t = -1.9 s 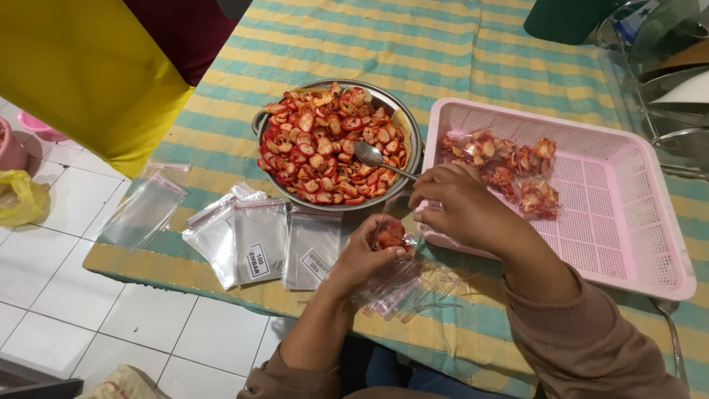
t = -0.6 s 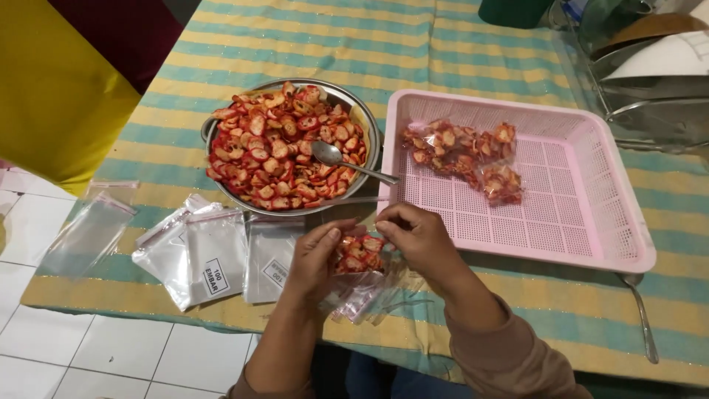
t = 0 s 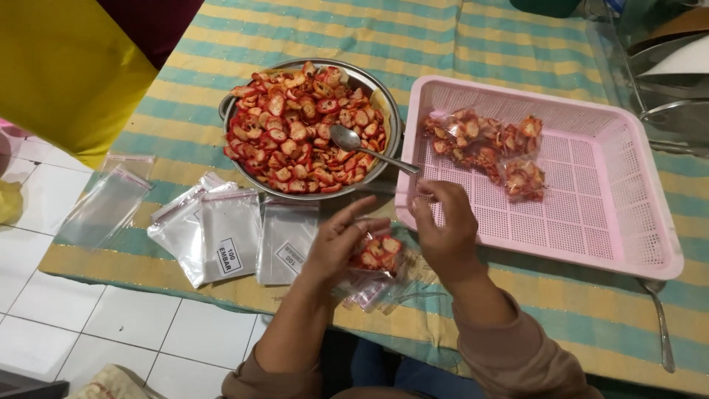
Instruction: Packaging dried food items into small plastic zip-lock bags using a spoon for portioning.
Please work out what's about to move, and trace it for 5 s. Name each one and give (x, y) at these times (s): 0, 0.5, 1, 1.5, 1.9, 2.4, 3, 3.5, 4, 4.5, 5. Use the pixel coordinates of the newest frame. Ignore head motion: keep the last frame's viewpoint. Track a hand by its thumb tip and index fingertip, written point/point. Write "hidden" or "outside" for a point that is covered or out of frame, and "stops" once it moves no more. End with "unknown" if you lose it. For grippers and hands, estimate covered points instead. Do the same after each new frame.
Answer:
small clear bag filled with red chips: (378, 252) (385, 268) (387, 274) (386, 271) (385, 272) (386, 272) (388, 272) (389, 273) (384, 261) (372, 242) (379, 242)
left hand: (362, 229)/(371, 196) (379, 246)/(391, 205) (383, 251)/(395, 212) (379, 246)/(391, 205) (383, 250)/(395, 211) (385, 251)/(399, 212) (385, 250)/(399, 211) (385, 248)/(400, 210) (373, 240)/(375, 194) (348, 221)/(351, 206) (356, 224)/(357, 219)
right hand: (420, 198)/(423, 183) (391, 212)/(393, 207) (398, 210)/(400, 211) (399, 215)/(397, 211) (400, 210)/(401, 212) (411, 211)/(408, 210) (400, 211)/(402, 215) (407, 208)/(405, 214) (469, 184)/(465, 192) (414, 213)/(411, 190) (399, 228)/(392, 217)

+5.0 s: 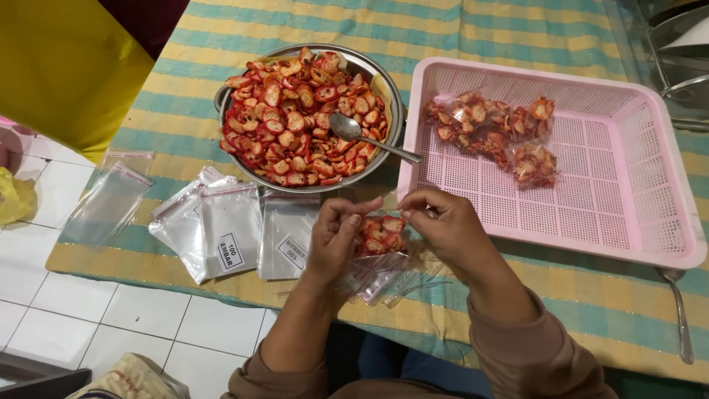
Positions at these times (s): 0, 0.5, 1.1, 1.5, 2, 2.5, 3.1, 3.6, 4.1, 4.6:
small clear bag filled with red chips: (380, 235) (389, 237) (387, 238) (385, 237) (383, 238) (385, 238) (384, 236) (386, 231) (392, 218) (381, 208)
left hand: (356, 216)/(358, 211) (362, 216)/(366, 212) (358, 220)/(354, 216) (359, 219)/(354, 214) (360, 216)/(354, 215) (359, 219)/(353, 216) (361, 224)/(353, 234) (357, 227)/(354, 235) (381, 236)/(359, 209) (373, 228)/(343, 202)
right hand: (401, 220)/(393, 209) (409, 215)/(404, 206) (412, 218)/(404, 210) (405, 215)/(401, 205) (403, 213)/(398, 209) (408, 217)/(396, 213) (412, 219)/(399, 214) (416, 212)/(404, 211) (421, 205)/(409, 203) (391, 229)/(396, 186)

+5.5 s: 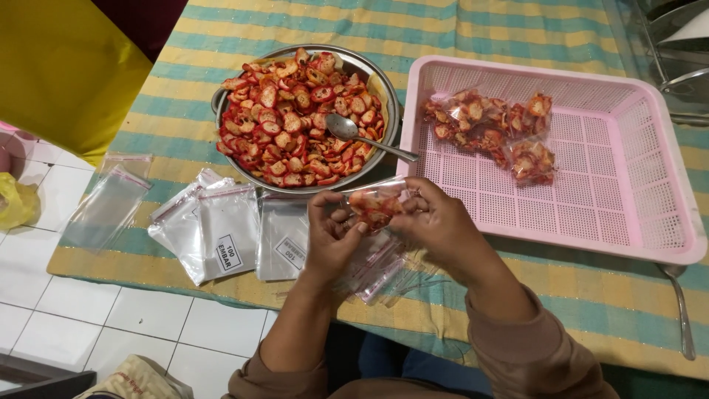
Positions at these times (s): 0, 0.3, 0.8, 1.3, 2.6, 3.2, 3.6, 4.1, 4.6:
small clear bag filled with red chips: (377, 206) (376, 209) (472, 152) (501, 103) stops
small clear plastic bag: hidden hidden (366, 246) (351, 238) (363, 218) (353, 215) (339, 199) (338, 201) (351, 216)
left hand: (369, 226)/(340, 196) (366, 227)/(339, 195) (352, 219)/(329, 190) (380, 235)/(372, 223) (348, 216)/(346, 196) (344, 213)/(345, 211) (324, 208)/(325, 211) (321, 208)/(322, 210) (358, 223)/(355, 220)
right hand: (394, 221)/(397, 188) (392, 218)/(393, 194) (488, 163)/(488, 158) (430, 218)/(408, 192) (399, 220)/(391, 215) (396, 227)/(391, 220) (394, 227)/(390, 224) (389, 243)/(385, 217) (382, 234)/(367, 208)

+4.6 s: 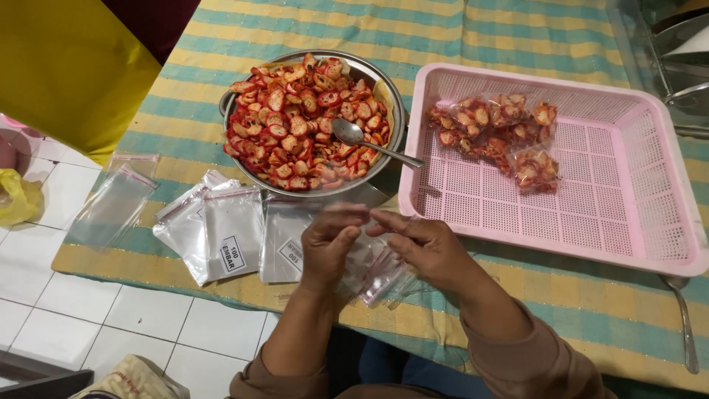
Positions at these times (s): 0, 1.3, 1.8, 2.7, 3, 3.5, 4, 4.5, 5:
metal spoon: (371, 145) (371, 145) (371, 145) (371, 145) (371, 145) (366, 147) (376, 120) (373, 105) (370, 123)
small clear plastic bag: (357, 219) (367, 215) (366, 220) (365, 226) (342, 225) (334, 230) (329, 230) stops
left hand: (362, 226)/(359, 224) (332, 217)/(349, 181) (356, 219)/(378, 192) (340, 222)/(336, 183) (317, 210)/(308, 189) (313, 214)/(306, 194) stops
right hand: (386, 238)/(372, 212) (404, 241)/(372, 196) (391, 255)/(370, 198) (369, 264)/(333, 233) (375, 272)/(347, 245) (400, 174)/(404, 158) (402, 138)/(404, 140) (394, 118)/(400, 123) (399, 129)/(401, 132)

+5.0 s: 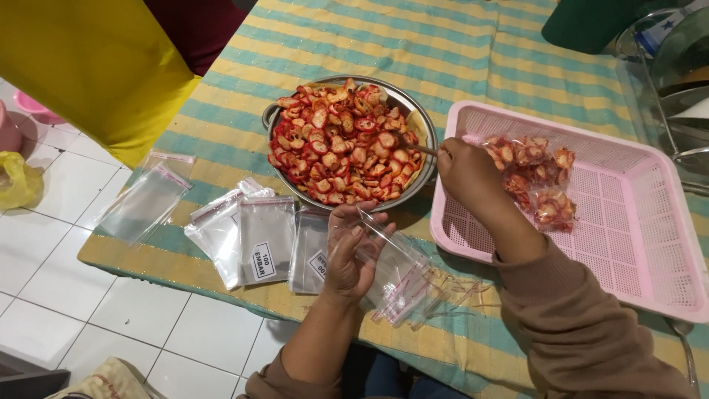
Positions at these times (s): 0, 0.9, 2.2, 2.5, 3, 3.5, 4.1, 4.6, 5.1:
metal spoon: (414, 149) (421, 160) (413, 168) (406, 157) (448, 136) (414, 165) (410, 158) (413, 165) (410, 166)
small clear plastic bag: (379, 244) (375, 241) (373, 177) (372, 169) (356, 154) (353, 155) (347, 156) stops
left hand: (360, 229)/(354, 211) (346, 223)/(343, 206) (341, 173)/(334, 163) (345, 173)/(338, 152) (319, 171)/(309, 153) (316, 170)/(305, 152) (310, 171)/(299, 152) stops
right hand: (441, 157)/(440, 159) (458, 162)/(452, 163) (465, 177)/(454, 178) (451, 169)/(444, 166) (495, 160)/(489, 156) (440, 178)/(434, 179) (436, 165)/(431, 167) (445, 167)/(440, 167) (440, 168)/(434, 168)

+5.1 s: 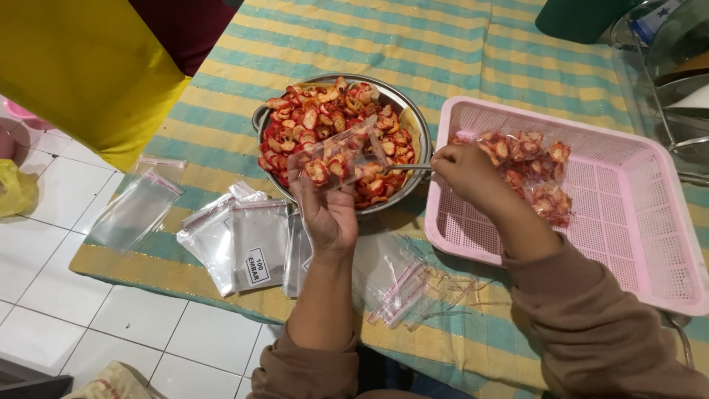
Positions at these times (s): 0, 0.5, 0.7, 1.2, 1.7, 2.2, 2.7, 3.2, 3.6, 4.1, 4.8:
metal spoon: (403, 167) (405, 167) (409, 166) (423, 165) (410, 168) (445, 152) (392, 155) (408, 139) (406, 140) (421, 146) (400, 159)
left hand: (299, 176)/(289, 157) (299, 176)/(288, 157) (301, 177)/(288, 158) (300, 176)/(288, 157) (298, 177)/(286, 158) (305, 176)/(289, 157) (305, 178)/(302, 155) (307, 181)/(290, 160) (316, 178)/(285, 159) (306, 181)/(278, 166) (304, 181)/(280, 165)
right hand: (434, 169)/(428, 168) (442, 164)/(436, 166) (450, 163)/(446, 165) (454, 176)/(450, 177) (452, 164)/(450, 169) (500, 149)/(490, 164) (453, 160)/(438, 155) (463, 151)/(454, 149) (460, 153)/(453, 150) (451, 159)/(448, 162) (428, 168)/(423, 169)

